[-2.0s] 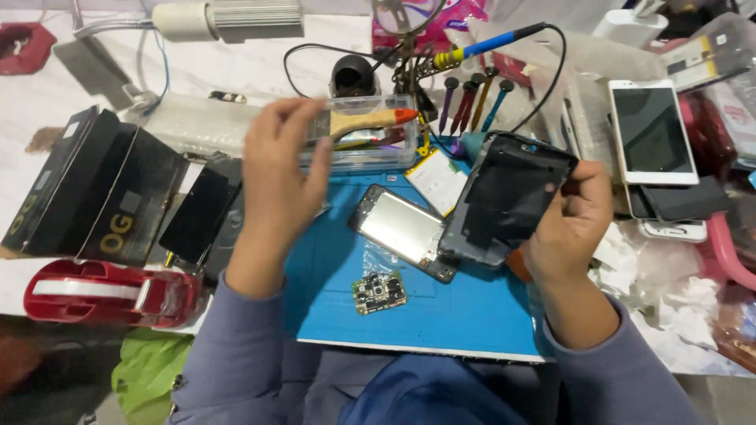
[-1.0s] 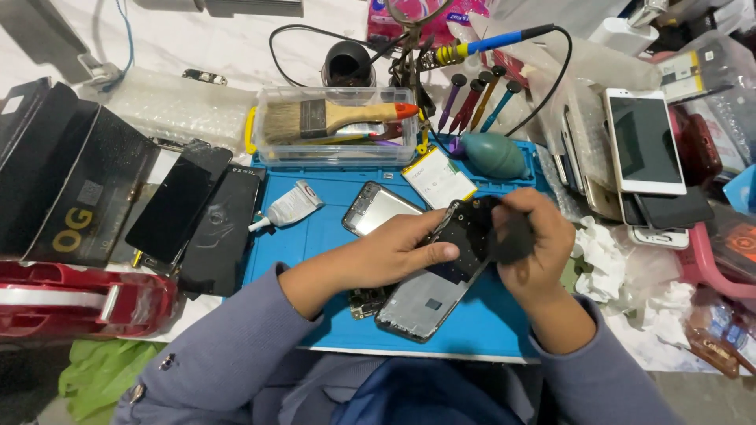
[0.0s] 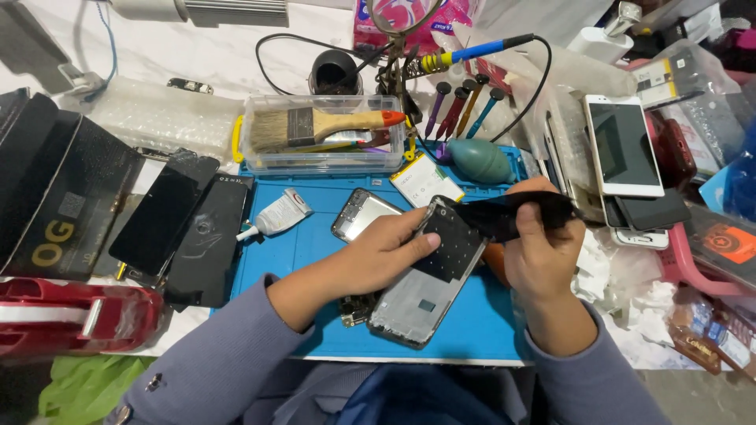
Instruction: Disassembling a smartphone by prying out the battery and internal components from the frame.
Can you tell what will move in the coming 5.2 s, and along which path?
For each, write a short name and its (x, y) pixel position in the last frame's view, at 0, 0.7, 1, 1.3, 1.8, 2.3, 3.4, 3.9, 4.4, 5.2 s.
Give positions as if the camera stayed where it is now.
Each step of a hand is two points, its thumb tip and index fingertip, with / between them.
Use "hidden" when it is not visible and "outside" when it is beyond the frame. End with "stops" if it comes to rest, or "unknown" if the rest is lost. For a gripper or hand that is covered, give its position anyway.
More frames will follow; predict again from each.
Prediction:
smartphone metal midframe: (429, 273) (417, 181) (445, 173) (431, 183) (437, 200) (435, 200) (428, 198) (301, 194) (304, 232) (285, 228)
green phone motherboard: (357, 309) (357, 309) (357, 309) (357, 309) (357, 309) (357, 309) (357, 309) (357, 309) (362, 303) (417, 239)
left hand: (428, 238)/(441, 228) (395, 182)/(395, 151) (386, 181)/(378, 141) (373, 169)/(363, 132) (381, 178)/(380, 152) (378, 177)/(380, 152) (376, 171)/(375, 147) (285, 140)/(309, 123) (312, 195)/(328, 189) (406, 231)/(417, 215)
right hand: (530, 203)/(514, 204) (443, 231)/(439, 195) (476, 209)/(498, 158) (471, 218)/(485, 160) (498, 204)/(481, 173) (502, 203)/(478, 171) (514, 209)/(471, 175) (424, 242)/(419, 223) (374, 318)/(378, 290) (433, 236)/(436, 218)

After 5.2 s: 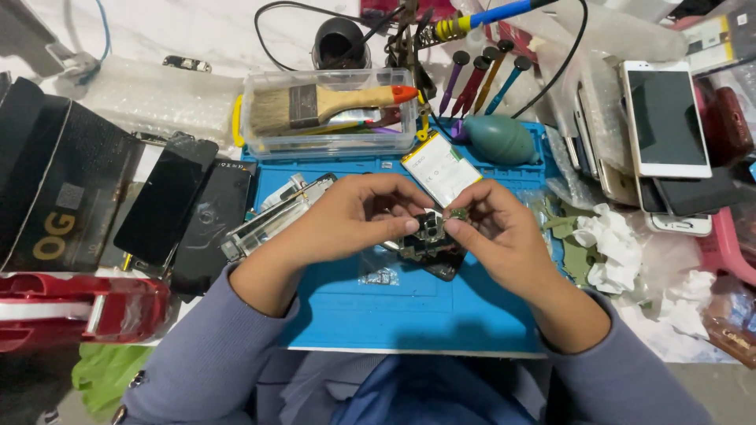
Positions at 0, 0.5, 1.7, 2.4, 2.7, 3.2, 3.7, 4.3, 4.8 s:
green phone motherboard: (430, 231) (433, 234) (453, 225) (452, 227) (455, 229) (462, 202) (460, 218) stops
left hand: (417, 224)/(430, 205) (417, 223)/(431, 192) (422, 250)/(440, 211) (433, 242)/(443, 205) (440, 245)/(447, 210) (437, 243)/(432, 159) (433, 235)/(440, 181) (433, 240)/(442, 207) (434, 238)/(442, 195)
right hand: (447, 226)/(451, 207) (452, 224)/(455, 213) (474, 205)/(474, 194) (449, 217)/(449, 187) (448, 218)/(453, 194) (478, 212)/(474, 208) (478, 211)/(487, 223) (478, 213)/(490, 223) (473, 224)/(489, 220)

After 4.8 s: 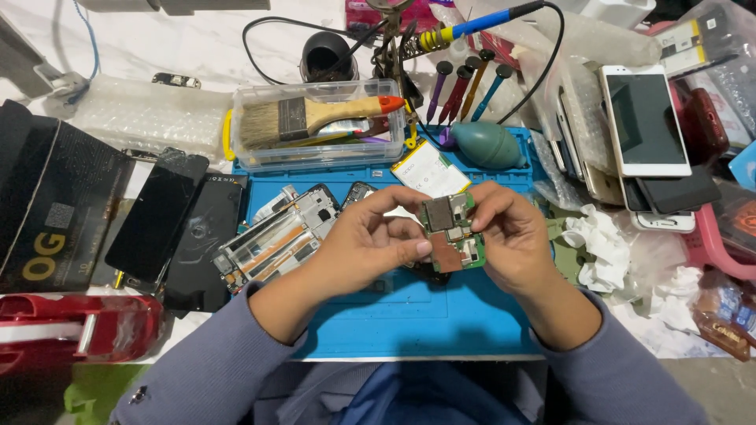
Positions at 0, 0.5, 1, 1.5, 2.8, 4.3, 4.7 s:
smartphone metal midframe: (281, 237) (281, 237) (316, 232) (324, 237) (396, 276) (385, 284) (389, 291)
green phone motherboard: (452, 233) (437, 230) (423, 248) (425, 254) hidden hidden hidden
left hand: (426, 247)/(432, 205) (420, 221)/(426, 193) (330, 238)/(329, 173) (323, 224)/(333, 188) (402, 213)/(415, 215) (407, 232)/(425, 223) (438, 262)/(427, 230)
right hand: (463, 232)/(479, 228) (448, 221)/(454, 202) (426, 235)/(420, 224) (424, 239)/(420, 225) (447, 225)/(442, 221) (448, 223)/(429, 250) (442, 228)/(426, 255)

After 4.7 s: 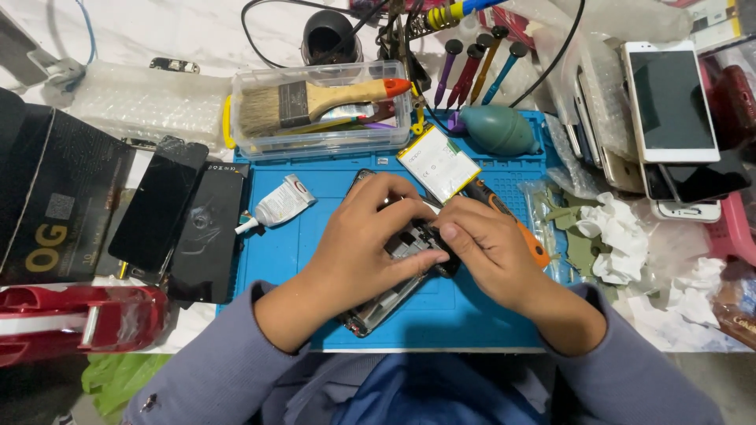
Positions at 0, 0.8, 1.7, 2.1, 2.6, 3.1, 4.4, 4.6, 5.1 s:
smartphone metal midframe: (392, 281) (395, 278) (390, 283) (393, 286) (372, 284) (348, 292) stops
green phone motherboard: hidden hidden hidden (446, 243) (440, 235) (435, 234) (436, 225) (435, 232) (429, 231)
left hand: (444, 251)/(432, 217) (456, 259)/(426, 226) (429, 228)/(427, 216) (432, 240)/(436, 232) (403, 226)/(402, 220) (422, 230)/(428, 214) (427, 226)/(428, 219) (431, 227)/(433, 227) (413, 210)/(422, 215)
right hand: (448, 216)/(431, 244) (446, 240)/(439, 224) (437, 235)/(439, 216) (453, 215)/(437, 220) (473, 197)/(454, 214) (449, 217)/(446, 231) (444, 232)/(444, 215) (444, 228)/(442, 222) (454, 213)/(444, 217)

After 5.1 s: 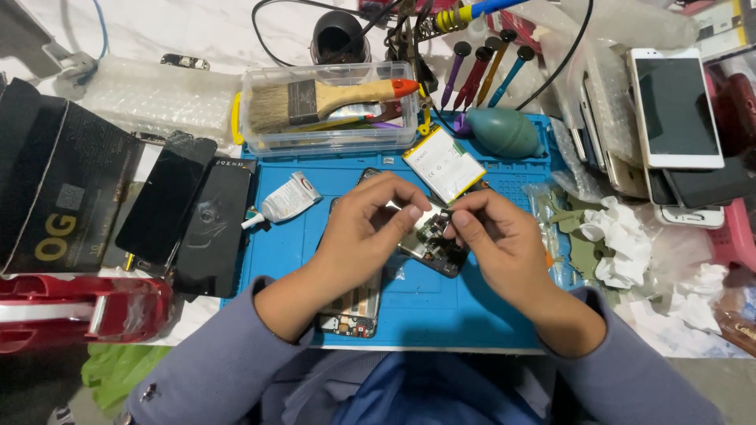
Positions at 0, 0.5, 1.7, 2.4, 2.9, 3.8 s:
smartphone metal midframe: (354, 289) (354, 289) (377, 244) (413, 186) (421, 180) (310, 106)
green phone motherboard: (433, 228) (430, 232) hidden hidden hidden (418, 254)
left hand: (419, 206)/(428, 210) (393, 217)/(404, 209) (366, 174)/(367, 171) (387, 177)/(408, 170) (407, 223)/(413, 211) (314, 140)/(308, 109)
right hand: (459, 210)/(449, 213) (436, 221)/(434, 208) (424, 251)/(423, 225) (446, 236)/(438, 229) (451, 228)/(440, 221) (487, 231)/(489, 207)

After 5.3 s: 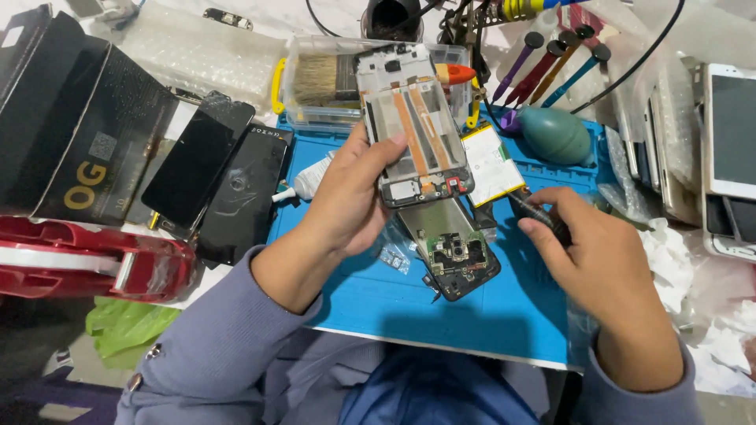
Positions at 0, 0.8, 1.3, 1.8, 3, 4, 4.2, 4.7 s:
smartphone metal midframe: (412, 125) (428, 114) (426, 108) (398, 135) (406, 155) (391, 182) (383, 161) (397, 161)
thin dark metal pry tool: (537, 214) (501, 226) (504, 225) (507, 237) (498, 245) (492, 232) stops
left hand: (402, 139)/(408, 110) (433, 168)/(431, 120) (431, 168)/(429, 121) (420, 166)/(430, 148) (385, 145)/(465, 149) (404, 219)/(461, 160) (385, 176)/(451, 140) (384, 158)/(459, 142)
right hand: (528, 225)/(536, 204) (500, 238)/(495, 208) (505, 236)/(500, 212) (501, 238)/(493, 218) (491, 249)/(482, 228) (490, 240)/(480, 220) stops

